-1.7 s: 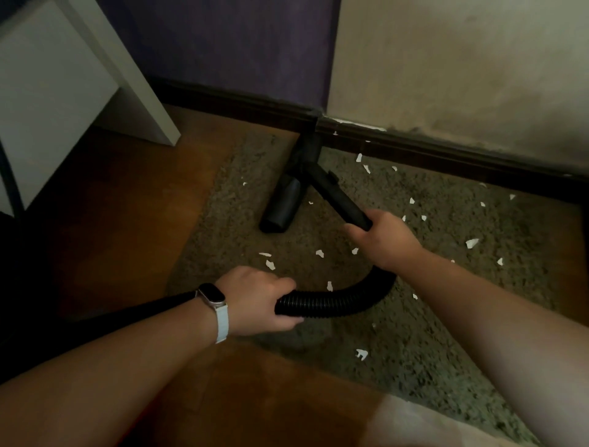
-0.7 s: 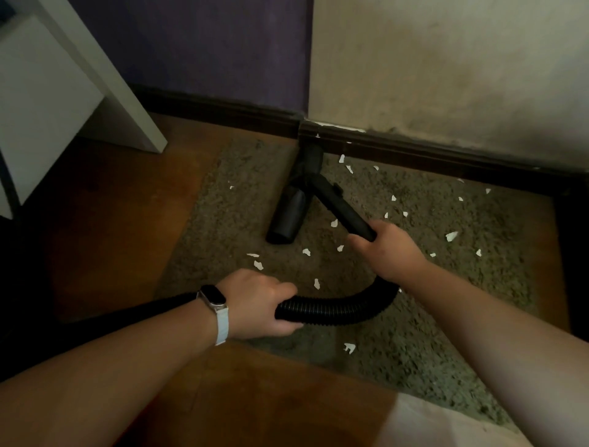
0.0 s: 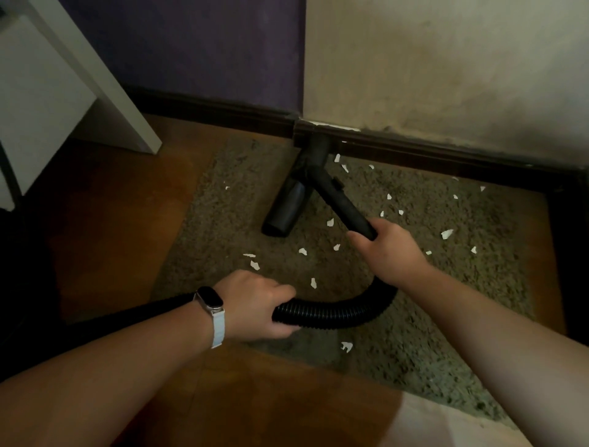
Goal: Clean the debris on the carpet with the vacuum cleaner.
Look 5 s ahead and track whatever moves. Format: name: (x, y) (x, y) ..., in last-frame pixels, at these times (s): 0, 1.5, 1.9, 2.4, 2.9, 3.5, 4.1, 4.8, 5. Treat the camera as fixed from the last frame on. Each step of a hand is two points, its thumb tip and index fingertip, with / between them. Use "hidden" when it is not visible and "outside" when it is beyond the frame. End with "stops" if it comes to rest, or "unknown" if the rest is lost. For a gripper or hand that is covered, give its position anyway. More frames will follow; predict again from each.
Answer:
black vacuum cleaner hose with floor nozzle: (321, 180) (256, 188) (263, 194) (232, 171) (241, 177) (322, 213) (381, 228) (285, 248) (269, 241)
left hand: (297, 326)/(282, 308) (259, 320)/(244, 303) (261, 332)/(249, 312) (255, 310)/(245, 290) (256, 316)/(248, 295) (300, 351)/(290, 323) (344, 361)/(336, 330) (308, 406)/(286, 361) (297, 397)/(274, 359)
right hand: (349, 232)/(360, 241) (291, 225)/(305, 231) (299, 233)/(314, 240) (268, 201)/(284, 200) (275, 209)/(291, 210) (347, 258)/(362, 272) (403, 285)/(415, 300) (332, 291)/(347, 300) (315, 275)/(332, 287)

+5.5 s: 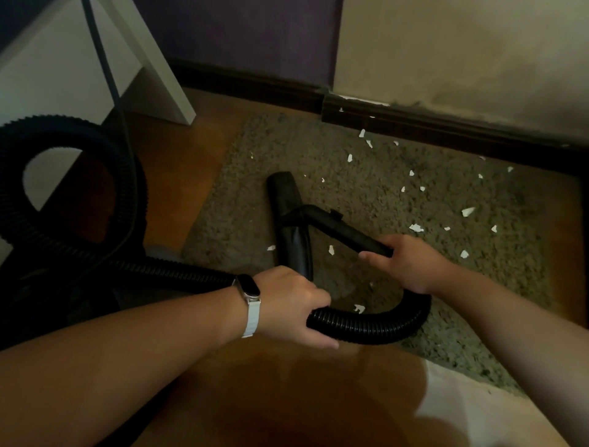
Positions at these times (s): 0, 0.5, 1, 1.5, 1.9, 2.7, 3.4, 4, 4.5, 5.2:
black vacuum cleaner hose with floor nozzle: (317, 217) (306, 207) (287, 227) (310, 205) (283, 236) (308, 222) (326, 219) (299, 233) (345, 226) (393, 207)
left hand: (337, 339)/(315, 310) (329, 337)/(310, 306) (319, 340)/(299, 310) (331, 334)/(311, 302) (319, 345)/(302, 311) (337, 336)/(317, 305) (343, 331)/(324, 301) (327, 344)/(311, 311) (364, 339)/(344, 308) (402, 327)/(378, 300)
right hand: (360, 252)/(372, 259) (350, 246)/(365, 257) (336, 256)/(348, 261) (356, 242)/(370, 250) (334, 262)/(349, 266) (359, 252)/(373, 258) (372, 254)/(384, 260) (346, 262)/(361, 268) (392, 262)/(405, 267) (438, 250)/(448, 254)

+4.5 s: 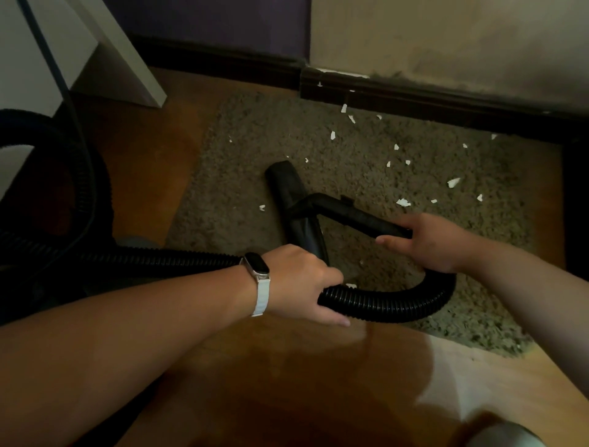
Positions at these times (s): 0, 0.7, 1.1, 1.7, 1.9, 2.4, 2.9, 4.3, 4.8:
black vacuum cleaner hose with floor nozzle: (326, 205) (374, 182) (420, 181) (473, 198) (481, 198) (386, 172) (283, 189) (283, 189) (303, 196)
left hand: (349, 316)/(329, 287) (386, 301)/(361, 276) (408, 300)/(389, 275) (424, 302)/(408, 276) (423, 302)/(406, 278) (371, 291)/(358, 267) (309, 307)/(292, 281) (304, 304)/(287, 278) (313, 315)/(297, 286)
right hand: (376, 238)/(389, 242) (421, 223)/(431, 227) (459, 231)/(470, 242) (499, 255)/(505, 267) (503, 260)/(511, 277) (423, 224)/(435, 238) (330, 222)/(349, 233) (328, 222)/(343, 229) (342, 231)/(360, 246)

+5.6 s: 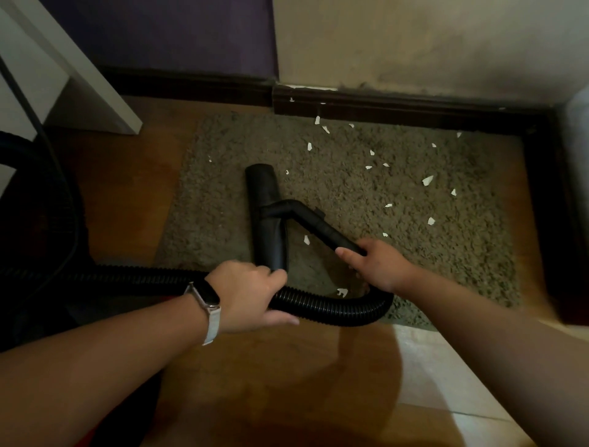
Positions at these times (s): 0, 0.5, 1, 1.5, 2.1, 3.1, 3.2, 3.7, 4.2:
black vacuum cleaner hose with floor nozzle: (299, 212) (279, 213) (298, 213) (286, 215) (348, 221) (363, 275) (374, 273) (391, 270) (414, 263)
left hand: (298, 318)/(277, 287) (289, 328)/(260, 300) (305, 324)/(276, 299) (306, 329)/(280, 300) (349, 343)/(320, 308) (394, 385)/(364, 342) (402, 383)/(372, 342) (422, 386)/(388, 345) (446, 395)/(406, 351)
right hand: (336, 246)/(349, 260) (315, 249)/(326, 256) (337, 264)/(337, 242) (326, 258)/(330, 243) (384, 277)/(387, 265) (417, 325)/(411, 299) (428, 325)/(420, 300) (442, 321)/(433, 283) (467, 317)/(456, 282)

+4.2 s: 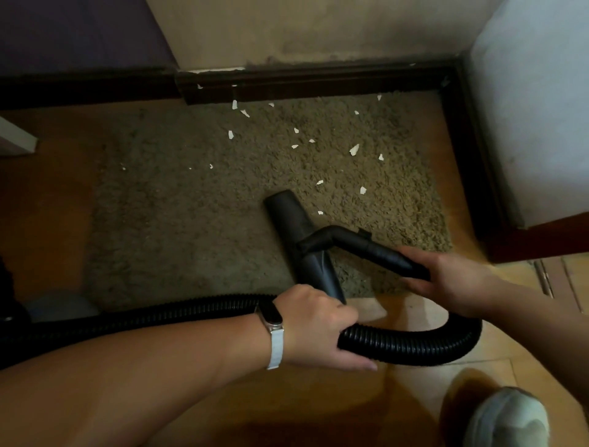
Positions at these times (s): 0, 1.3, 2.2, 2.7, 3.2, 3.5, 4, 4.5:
black vacuum cleaner hose with floor nozzle: (341, 238) (391, 190) (325, 171) (388, 195) (386, 159) (398, 136) (417, 159) (423, 174)
left hand: (376, 363)/(340, 328) (361, 295)/(335, 269) (317, 277)/(294, 255) (335, 296)/(312, 270) (327, 279)/(306, 255) (338, 257)/(312, 238) (344, 268)/(321, 248) (335, 279)/(313, 255)
right hand: (400, 279)/(387, 248) (416, 252)/(415, 232) (357, 224)/(360, 205) (398, 260)/(411, 239) (393, 224)/(397, 212) (402, 197)/(408, 190) (417, 221)/(425, 211) (417, 238)/(423, 231)

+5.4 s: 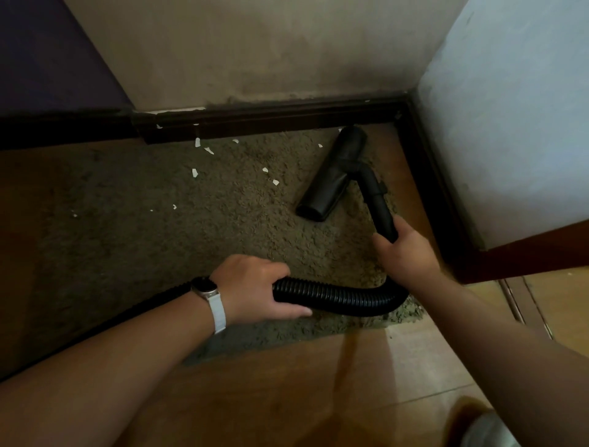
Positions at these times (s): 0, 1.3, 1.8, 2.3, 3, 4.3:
black vacuum cleaner hose with floor nozzle: (365, 176) (362, 179) (383, 207) (389, 207) (331, 186) (321, 184)
left hand: (307, 312)/(283, 288) (312, 314)/(288, 291) (329, 338)/(303, 307) (325, 341)/(300, 310) (302, 327)/(277, 301) (292, 328)/(266, 303)
right hand: (375, 233)/(379, 225) (376, 237)/(384, 225) (400, 272)/(408, 248) (399, 271)/(403, 254) (356, 245)/(359, 224) (348, 239)/(352, 222)

